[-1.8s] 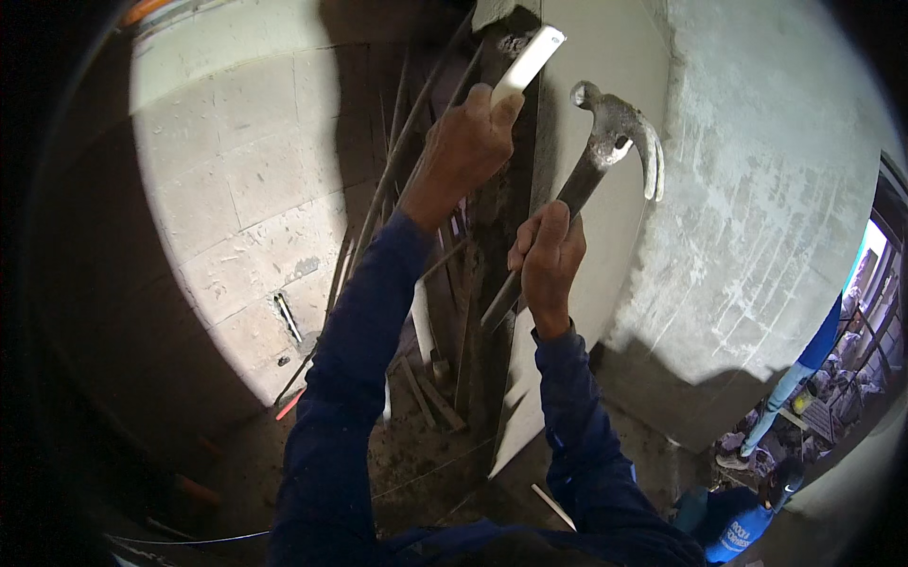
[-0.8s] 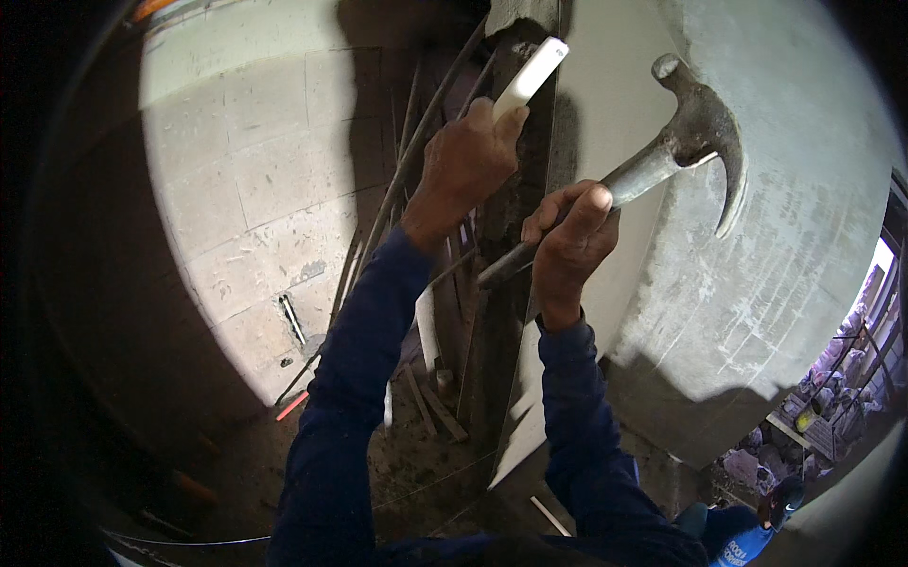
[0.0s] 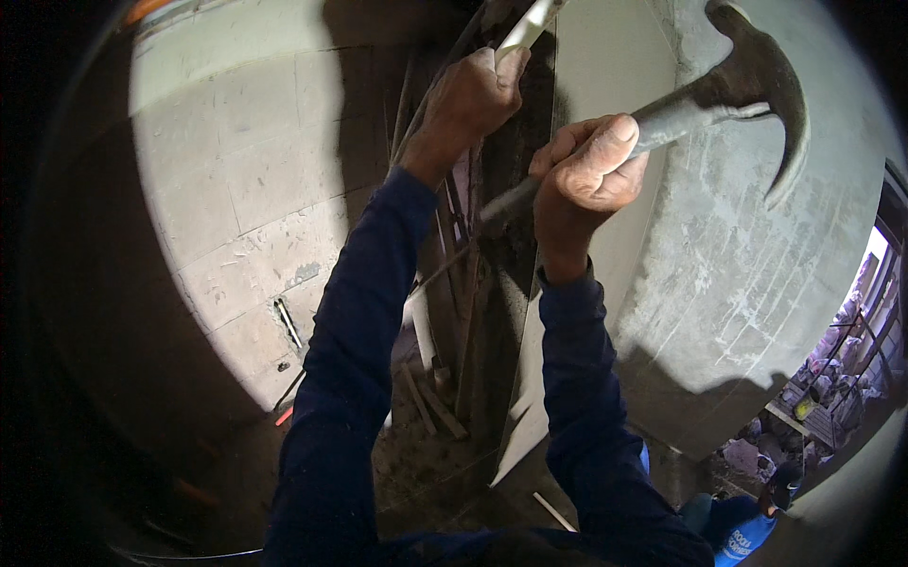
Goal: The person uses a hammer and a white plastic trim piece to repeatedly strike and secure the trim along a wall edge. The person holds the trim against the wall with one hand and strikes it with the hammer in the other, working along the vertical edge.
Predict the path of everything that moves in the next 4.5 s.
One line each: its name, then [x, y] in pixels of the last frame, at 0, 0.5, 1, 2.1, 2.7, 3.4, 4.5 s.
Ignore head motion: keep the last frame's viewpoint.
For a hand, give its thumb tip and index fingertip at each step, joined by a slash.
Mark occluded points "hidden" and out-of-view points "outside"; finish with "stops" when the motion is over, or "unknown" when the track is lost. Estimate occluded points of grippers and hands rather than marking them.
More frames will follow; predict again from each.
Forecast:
metal claw hammer: [672, 118] [598, 142] [689, 107] [691, 52] [632, 64] [577, 94] [669, 57]
white plastic trim piece: [506, 52] [468, 101] [502, 36] [522, 8] [511, 29] [438, 98] outside
left hand: [520, 62]/[498, 67] [475, 108]/[458, 122] [521, 46]/[497, 54] [542, 13]/[521, 19] [524, 33]/[508, 35] [446, 91]/[427, 102] outside
right hand: [616, 130]/[580, 139] [555, 169]/[530, 187] [634, 121]/[590, 130] [644, 53]/[612, 70] [609, 66]/[578, 88] [540, 109]/[521, 133] [661, 92]/[645, 113]

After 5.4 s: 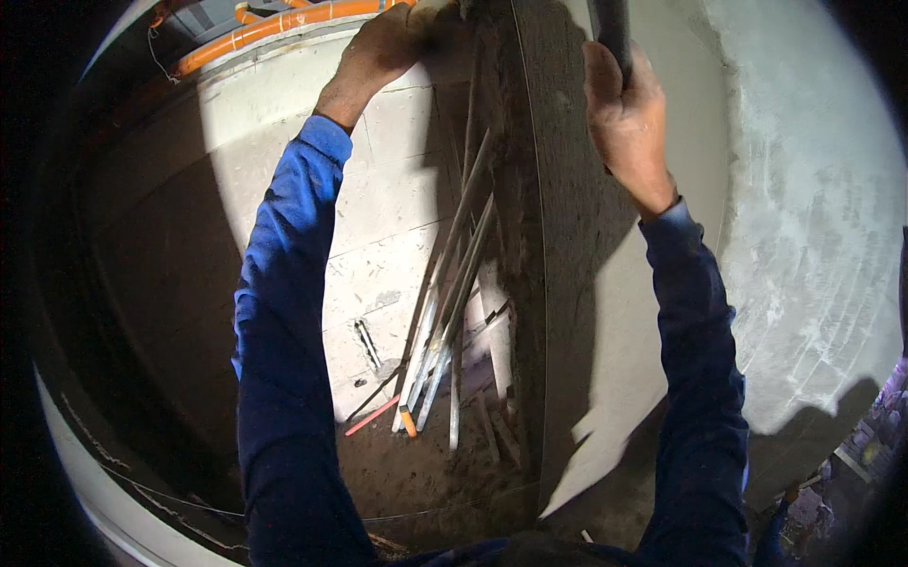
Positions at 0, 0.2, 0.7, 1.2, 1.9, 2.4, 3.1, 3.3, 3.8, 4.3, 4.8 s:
metal claw hammer: [610, 28] [565, 40] [612, 37] [576, 46] [577, 14] [597, 13] [585, 10] [621, 7] [590, 4] [657, 6] outside
white plastic trim piece: [424, 13] [425, 18] [418, 30] [400, 39] [413, 7] [408, 19] outside outside [390, 8] outside outside
left hand: [411, 21]/[404, 18] [421, 26]/[411, 26] [427, 25]/[408, 34] [411, 48]/[404, 39] outside/[406, 11] [416, 32]/[391, 29] outside outside [401, 23]/[388, 30] outside outside
right hand: [583, 64]/[589, 69] [557, 74]/[579, 68] [599, 64]/[598, 78] [571, 93]/[590, 79] [570, 34]/[590, 48] [584, 30]/[598, 57] [571, 6]/[593, 26] outside/[601, 13] [583, 22]/[586, 42] outside outside

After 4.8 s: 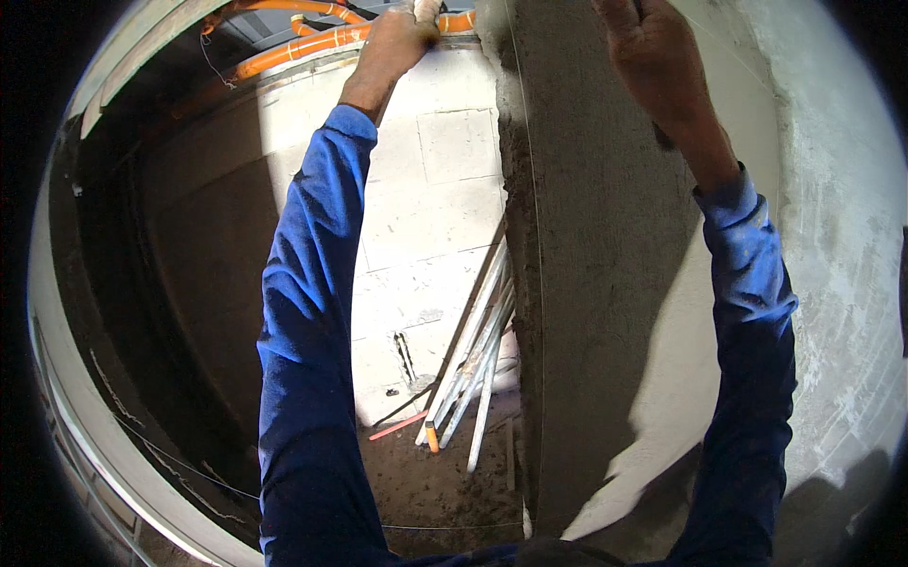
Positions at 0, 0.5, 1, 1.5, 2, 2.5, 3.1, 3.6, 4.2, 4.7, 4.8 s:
metal claw hammer: [637, 9] outside [595, 7] outside outside outside outside outside outside [585, 0] [592, 7]
white plastic trim piece: [426, 10] [427, 9] [407, 36] outside outside outside outside outside [426, 5] outside [435, 7]
left hand: [427, 5]/[421, 11] [431, 4]/[426, 10] [413, 32]/[407, 67] outside outside/[422, 15] outside/[425, 6] outside/[423, 6] outside/[424, 7] [434, 8]/[421, 26] [444, 4]/[427, 16] [444, 10]/[421, 21]
right hand: outside/[607, 8] [579, 17]/[588, 30] [593, 43]/[611, 59] [597, 16]/[615, 43] [599, 25]/[614, 43] [574, 11]/[594, 24] [563, 15]/[585, 18] outside/[597, 4] [598, 12]/[618, 29] [575, 25]/[600, 25] [579, 33]/[604, 31]

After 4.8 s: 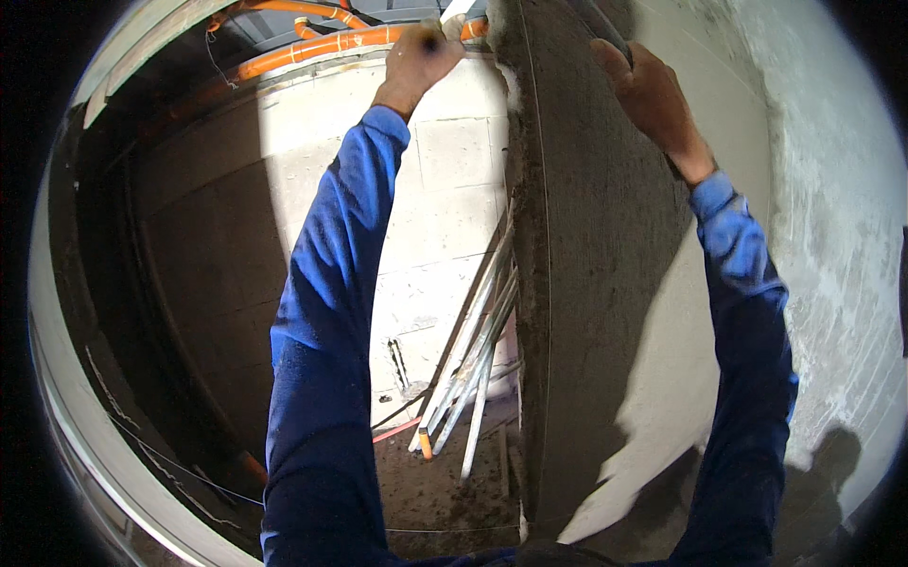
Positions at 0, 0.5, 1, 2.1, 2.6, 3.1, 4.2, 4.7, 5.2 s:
metal claw hammer: [603, 28] [626, 7] [625, 10] outside outside outside [667, 70] [658, 42] [673, 61]
white plastic trim piece: [450, 18] [448, 0] [410, 70] hidden [397, 31] [409, 24] hidden hidden [427, 34]
left hand: [459, 21]/[435, 31] outside outside outside outside outside outside outside outside
right hand: [591, 53]/[613, 50] outside/[617, 9] [600, 5]/[619, 23] outside/[599, 11] outside outside outside outside outside

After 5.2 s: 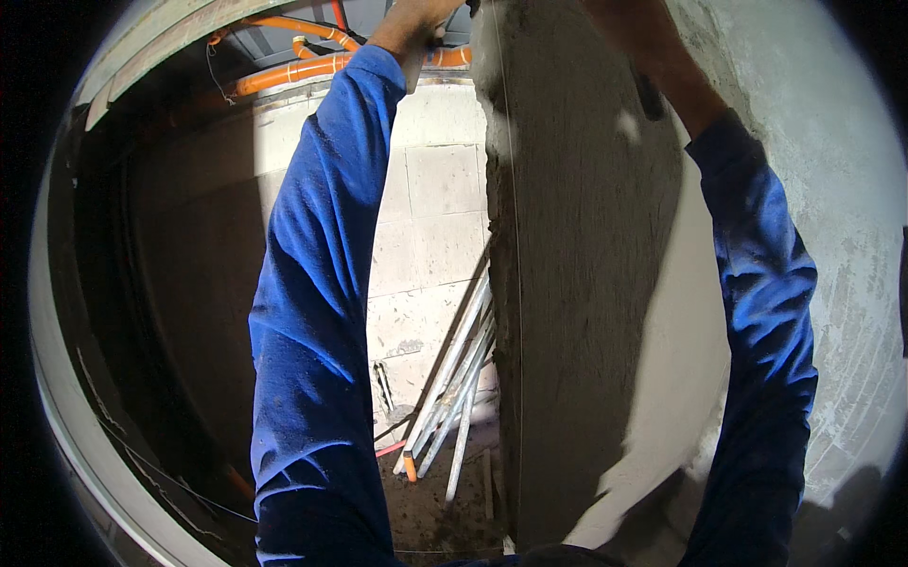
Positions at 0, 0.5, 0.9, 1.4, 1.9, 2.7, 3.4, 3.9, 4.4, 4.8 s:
metal claw hammer: [647, 94] [624, 67] [654, 78] [653, 75] [653, 67] [738, 101] [572, 493] [468, 556] outside outside
white plastic trim piece: [414, 65] [407, 63] hidden hidden hidden [383, 114] outside outside outside outside
left hand: [441, 13]/[437, 20] [441, 6]/[434, 6] [442, 1]/outside [442, 8]/[436, 9] [453, 6]/[449, 8] [408, 31]/[402, 31] outside outside outside outside
right hand: outside outside outside [558, 7]/[561, 16] [547, 3]/[552, 2] [727, 126]/[704, 137] [548, 509]/[543, 513] outside outside outside

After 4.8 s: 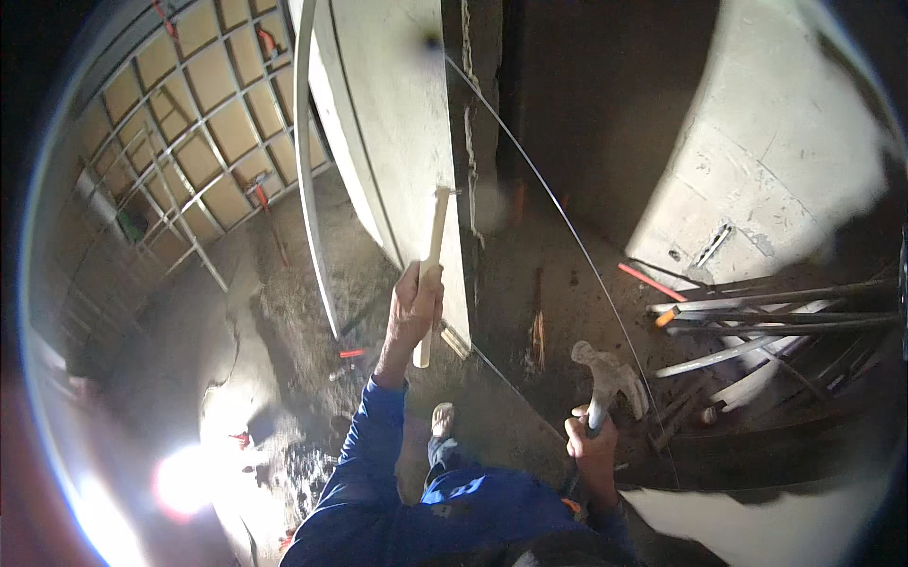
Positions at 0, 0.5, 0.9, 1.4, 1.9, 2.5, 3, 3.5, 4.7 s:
metal claw hammer: [599, 411] [604, 105] [509, 39] [477, 23] [444, 35] [448, 80] [405, 99] [467, 41] [424, 61]
white plastic trim piece: [430, 275] [427, 68] [437, 57] [436, 59] [435, 58] [437, 64] [435, 68] [432, 71] [425, 47]
left hand: [432, 268]/[438, 283] [423, 56]/[442, 76] [442, 45]/[448, 58] [437, 53]/[440, 70] [458, 63]/[449, 64] [446, 69]/[447, 79] [435, 67]/[437, 89] [440, 69]/[441, 87] [428, 41]/[432, 59]
right hand: [569, 420]/[576, 413] [553, 110]/[573, 110] [492, 53]/[518, 49] [455, 42]/[488, 39] [432, 54]/[464, 45] [445, 97]/[474, 89] [421, 96]/[448, 73] [449, 58]/[483, 52] [424, 83]/[454, 61]

